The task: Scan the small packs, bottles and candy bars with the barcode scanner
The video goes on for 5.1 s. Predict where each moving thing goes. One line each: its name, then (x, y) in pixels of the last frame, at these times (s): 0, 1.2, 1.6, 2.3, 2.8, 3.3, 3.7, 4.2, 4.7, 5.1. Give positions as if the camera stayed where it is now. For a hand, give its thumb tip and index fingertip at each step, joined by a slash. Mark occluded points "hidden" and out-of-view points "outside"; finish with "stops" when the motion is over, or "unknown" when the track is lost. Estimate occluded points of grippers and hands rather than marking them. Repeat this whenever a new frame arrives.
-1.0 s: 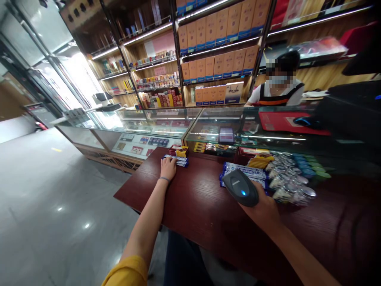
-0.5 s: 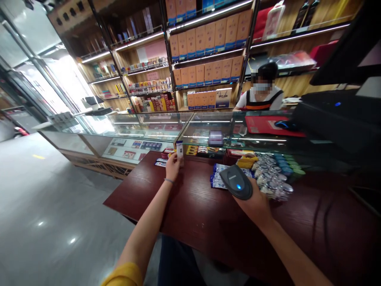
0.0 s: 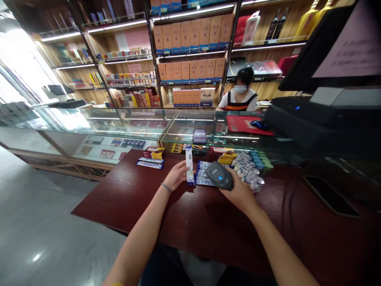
gray handheld barcode scanner: (219, 176) (240, 167) (247, 165) (245, 166) (243, 167) (242, 168) (234, 173) (228, 176) stops
blue and white candy stick pack: (189, 164) (208, 160) (222, 167) (222, 166) (210, 166) stops
blue and white candy stick pack: (149, 165) (149, 165) (149, 165) (149, 165) (149, 165) (149, 165) (149, 165) (151, 167) (154, 170) (169, 158)
left hand: (191, 168)/(191, 163) (200, 169)/(202, 160) (211, 174)/(216, 172) (212, 174)/(218, 172) (212, 175)/(217, 172) (212, 176)/(213, 166) (166, 167)/(167, 156) (151, 170)/(151, 164) (152, 170)/(155, 168) (167, 158)/(169, 160)
right hand: (221, 184)/(224, 169) (234, 176)/(241, 167) (239, 174)/(248, 165) (238, 174)/(247, 165) (235, 175)/(244, 166) (234, 176)/(243, 167) (226, 180)/(234, 171) (223, 183)/(229, 176) (223, 182)/(229, 174) (224, 182)/(230, 172)

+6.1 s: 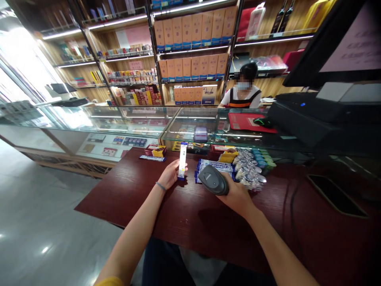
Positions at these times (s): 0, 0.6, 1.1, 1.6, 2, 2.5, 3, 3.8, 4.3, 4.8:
gray handheld barcode scanner: (214, 180) (244, 165) (250, 165) (248, 165) (243, 167) (219, 178) (218, 179) (226, 174) (218, 178) (219, 177)
blue and white candy stick pack: (182, 161) (196, 160) (211, 176) stops
blue and white candy stick pack: (152, 158) (152, 158) (152, 158) (152, 158) (152, 158) (152, 158) (154, 161) (176, 156) (187, 165) (187, 164)
left hand: (181, 161)/(184, 161) (195, 168)/(196, 161) (212, 181)/(217, 179) (213, 183)/(217, 179) (195, 168)/(199, 163) (155, 162)/(156, 155) (154, 164)/(158, 160) (175, 152)/(177, 152) (190, 171)/(188, 159) (188, 167)/(189, 160)
right hand: (217, 189)/(216, 175) (236, 174)/(245, 164) (240, 172)/(250, 164) (239, 173)/(249, 162) (234, 176)/(243, 165) (216, 187)/(220, 174) (215, 187)/(218, 175) (220, 182)/(225, 172) (220, 187)/(221, 171) (220, 187)/(221, 173)

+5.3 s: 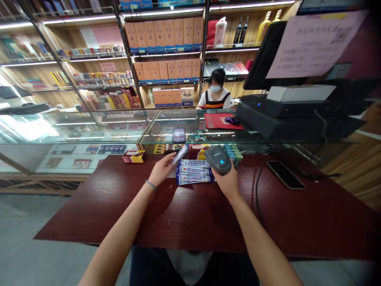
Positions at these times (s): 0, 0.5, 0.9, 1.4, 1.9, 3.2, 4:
gray handheld barcode scanner: (218, 160) (225, 158) (225, 159) (220, 160) (198, 172) (196, 173) (190, 177)
blue and white candy stick pack: (180, 155) (197, 164) (198, 164) (190, 163) stops
red and yellow snack pack: (135, 153) (135, 153) (135, 153) (135, 153) (136, 153) (155, 155) (159, 158)
left hand: (175, 164)/(176, 154) (191, 167)/(196, 162) (191, 167)/(197, 163) (180, 163)/(183, 158) (142, 163)/(145, 153) (147, 156)/(152, 154) (156, 161)/(154, 156)
right hand: (211, 168)/(219, 158) (216, 165)/(225, 155) (216, 165)/(226, 155) (211, 168)/(219, 159) (194, 179)/(198, 170) (195, 181)/(198, 170) (193, 186)/(193, 173)

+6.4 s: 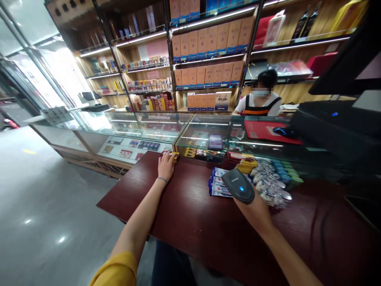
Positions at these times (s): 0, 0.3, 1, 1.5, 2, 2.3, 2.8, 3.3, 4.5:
gray handheld barcode scanner: (238, 185) (233, 187) (240, 184) (230, 186) (232, 185) (257, 176) (293, 173) (300, 173) (230, 178)
red and yellow snack pack: (171, 154) (171, 155) (175, 154) (197, 161) (198, 162) (206, 153) (251, 155) (250, 157) (244, 156)
left hand: (173, 164)/(176, 154) (173, 165)/(176, 156) (173, 155)/(170, 155) (193, 164)/(192, 163) (197, 164)/(193, 163) (208, 159)/(202, 154) (250, 159)/(250, 157) (258, 169)/(258, 162) (178, 165)/(179, 158)
right hand: (235, 193)/(239, 186) (231, 194)/(235, 188) (236, 193)/(243, 181) (232, 197)/(234, 182) (234, 195)/(237, 183) (253, 187)/(260, 177) (285, 181)/(294, 173) (290, 180)/(297, 175) (227, 187)/(234, 179)

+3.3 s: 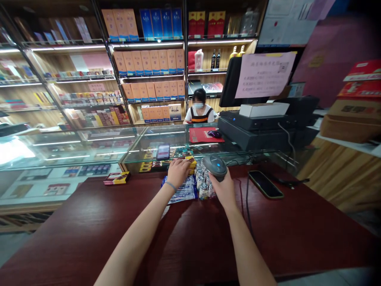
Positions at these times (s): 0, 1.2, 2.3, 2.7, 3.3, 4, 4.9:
gray handheld barcode scanner: (215, 166) (173, 184) (181, 183) (173, 192) (182, 183) (215, 167) (210, 158)
red and yellow snack pack: (117, 176) (118, 176) (145, 168) (148, 171) (151, 169) (184, 159) (184, 159)
left hand: (192, 169)/(191, 164) (126, 186)/(126, 177) (135, 174)/(134, 172) (139, 177)/(137, 175) (146, 174)/(142, 171) (184, 163)/(184, 160) (171, 166)/(171, 161)
right hand: (209, 173)/(215, 167) (170, 194)/(177, 184) (177, 194)/(183, 181) (176, 202)/(176, 190) (180, 194)/(184, 182) (205, 173)/(214, 166) (207, 168)/(211, 160)

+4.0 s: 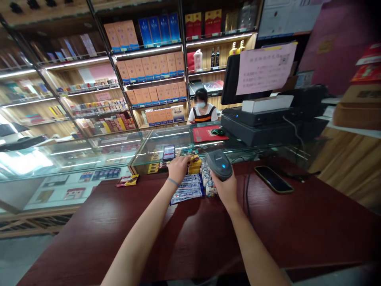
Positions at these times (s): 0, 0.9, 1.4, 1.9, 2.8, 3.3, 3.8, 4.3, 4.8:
gray handheld barcode scanner: (219, 164) (215, 156) (202, 168) (187, 181) (182, 186) (183, 185) (210, 159) (228, 152) (223, 153)
red and yellow snack pack: (129, 179) (129, 179) (129, 179) (130, 180) (152, 172) (152, 170) (170, 156) (191, 157) (191, 157)
left hand: (189, 162)/(189, 159) (177, 166)/(177, 161) (135, 182)/(135, 174) (135, 183)/(136, 177) (145, 177)/(143, 176) (146, 175)/(142, 173) (174, 159)/(173, 157) (199, 164)/(200, 160) (193, 168)/(192, 158)

